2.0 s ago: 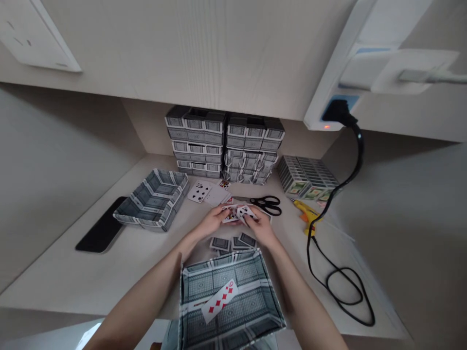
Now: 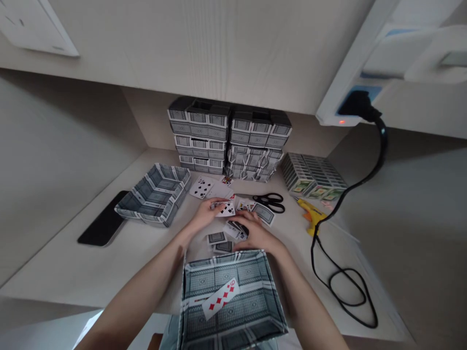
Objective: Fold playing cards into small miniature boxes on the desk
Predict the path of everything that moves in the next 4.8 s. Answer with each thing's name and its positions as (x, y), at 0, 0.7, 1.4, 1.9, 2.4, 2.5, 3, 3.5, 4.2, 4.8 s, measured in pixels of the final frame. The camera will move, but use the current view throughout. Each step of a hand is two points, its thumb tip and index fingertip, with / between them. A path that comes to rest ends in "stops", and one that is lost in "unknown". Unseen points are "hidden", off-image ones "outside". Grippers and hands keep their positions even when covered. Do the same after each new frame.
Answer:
bunch of folded playing cards: (225, 208) (225, 206) (226, 204) (226, 211) (224, 206) (228, 209) (228, 207) (234, 217) (223, 208) (219, 206)
folded grey-backed playing card: (236, 229) (240, 225) (244, 214) hidden hidden hidden hidden hidden hidden hidden
folded grey-backed playing card: (216, 238) (216, 238) (216, 238) (216, 238) (216, 238) (217, 238) (235, 210) hidden hidden hidden
folded picture playing card: (227, 180) (227, 180) (227, 180) (227, 180) (227, 180) (227, 180) (227, 180) (227, 180) (227, 180) (247, 182)
left hand: (227, 206)/(228, 202) (226, 205)/(227, 200) (227, 203)/(227, 197) (231, 210)/(233, 203) (227, 208)/(229, 201) (230, 209)/(232, 201) (226, 207)/(233, 202) (230, 216)/(239, 209) (223, 207)/(230, 203) (220, 204)/(226, 201)
right hand: (235, 251)/(229, 221) (242, 233)/(241, 219) (246, 214)/(244, 213) (242, 218)/(248, 211) (227, 238)/(219, 230) (227, 235)/(220, 232) (242, 214)/(240, 213) (244, 213)/(241, 212) (241, 191)/(232, 189) (250, 190)/(253, 190)

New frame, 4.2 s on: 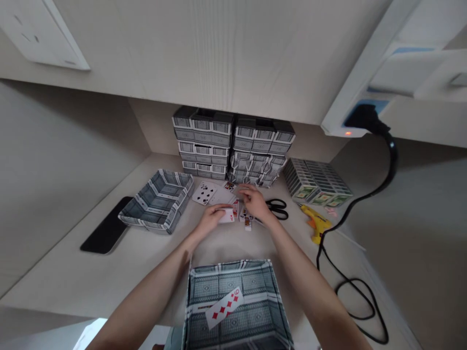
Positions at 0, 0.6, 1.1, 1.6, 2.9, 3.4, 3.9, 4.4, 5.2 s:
shallow tray made of playing cards: (158, 200) (158, 200) (158, 200) (158, 200) (158, 200) (158, 200) (158, 200) (164, 201) (176, 200)
bunch of folded playing cards: (226, 215) (222, 212) (235, 219) (239, 219) (238, 222) (237, 215) (170, 187) (167, 200) (183, 205)
folded picture playing card: (230, 186) (250, 188) (237, 229) hidden hidden hidden hidden hidden hidden
left hand: (226, 213)/(233, 209) (223, 211)/(229, 207) (239, 226)/(241, 215) (238, 226)/(239, 215) (235, 227)/(244, 214) (231, 219)/(231, 217) (173, 191)/(165, 191) (170, 194)/(159, 198) (191, 224)/(191, 215)
right hand: (244, 196)/(235, 194) (254, 197)/(256, 196) (241, 222)/(247, 212) (243, 224)/(238, 211) (241, 225)/(241, 219) (238, 225)/(239, 220) (244, 226)/(239, 222) (244, 228)/(239, 226) (244, 227)/(239, 228)

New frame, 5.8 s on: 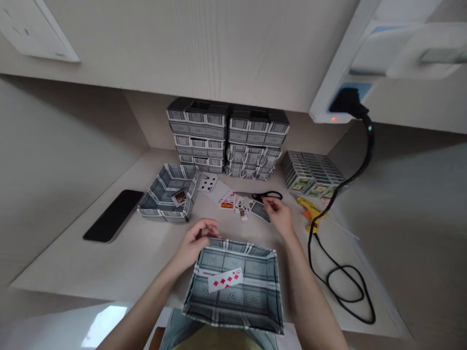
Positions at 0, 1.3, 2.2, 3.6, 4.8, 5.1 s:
large playing-card box with ten of diamonds inside: (235, 284) (236, 272) stops
grey-backed spades playing card: (261, 211) (246, 204) (240, 199) (238, 211) stops
left hand: (208, 243)/(218, 227) (243, 218)/(240, 192) (238, 203)/(235, 211) (241, 210)/(239, 204) (240, 207)/(239, 207) (241, 208)/(238, 208)
right hand: (265, 202)/(263, 200) (248, 206)/(245, 199) (242, 210)/(243, 199) (238, 215)/(240, 211) (244, 208)/(244, 214) (244, 209)/(244, 215)

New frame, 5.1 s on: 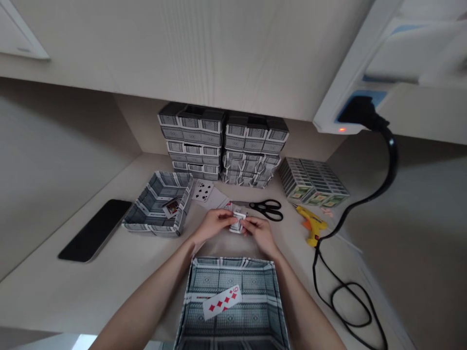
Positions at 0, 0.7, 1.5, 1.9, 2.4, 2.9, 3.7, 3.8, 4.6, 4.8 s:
left hand: (238, 220)/(236, 220) (239, 221)/(237, 224) (238, 221)/(238, 224) (237, 222)/(238, 223) (237, 220)/(235, 225) (236, 215)/(232, 226) (235, 215)/(231, 227) (236, 215)/(231, 227) (237, 218)/(230, 230) (237, 220)/(232, 232)

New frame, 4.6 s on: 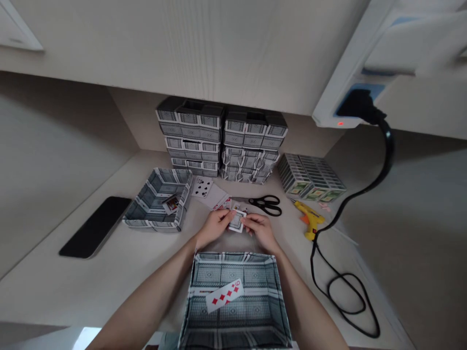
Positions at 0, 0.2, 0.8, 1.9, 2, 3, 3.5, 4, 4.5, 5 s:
grey-backed spades playing card: (237, 221) (238, 219) (240, 218) (241, 216) (239, 220) (232, 229) (236, 225) (250, 207) (228, 240) (228, 240)
left hand: (236, 214)/(230, 226) (237, 216)/(231, 228) (240, 218)/(236, 231) (237, 218)/(238, 224) (233, 213)/(238, 208) (239, 215)/(229, 228) (237, 220)/(227, 232) (216, 205)/(214, 192) (215, 204)/(215, 198) (211, 204)/(210, 195)
right hand: (242, 219)/(243, 226) (243, 219)/(243, 226) (245, 217)/(246, 223) (251, 211)/(245, 217) (245, 216)/(246, 216) (236, 227)/(239, 229) (240, 221)/(242, 223) (261, 206)/(260, 211) (242, 218)/(241, 223) (243, 217)/(243, 224)

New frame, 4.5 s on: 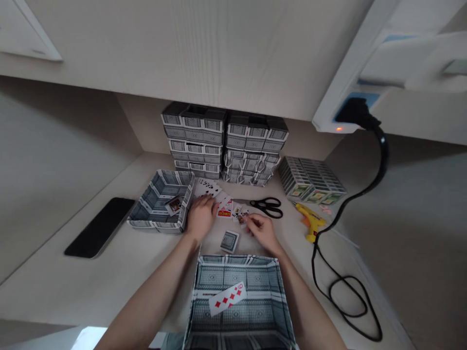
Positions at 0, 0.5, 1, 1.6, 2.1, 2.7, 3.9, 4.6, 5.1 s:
grey-backed black-suit playing card: (213, 194) (216, 197) (237, 209) (245, 211) (245, 215) (244, 213) (242, 214) stops
left hand: (217, 206)/(217, 200) (213, 205)/(212, 196) (228, 211)/(230, 211) (243, 228)/(240, 205) (243, 224)/(240, 210) (243, 216)/(241, 206) (240, 216)/(238, 208) (241, 215)/(237, 215) (241, 215)/(237, 216)
right hand: (244, 220)/(242, 224) (245, 218)/(244, 226) (239, 223)/(247, 201) (241, 222)/(244, 205) (242, 216)/(238, 215) (244, 212)/(236, 210) (247, 213)/(242, 212) (244, 216)/(242, 218) (244, 216)/(241, 218)

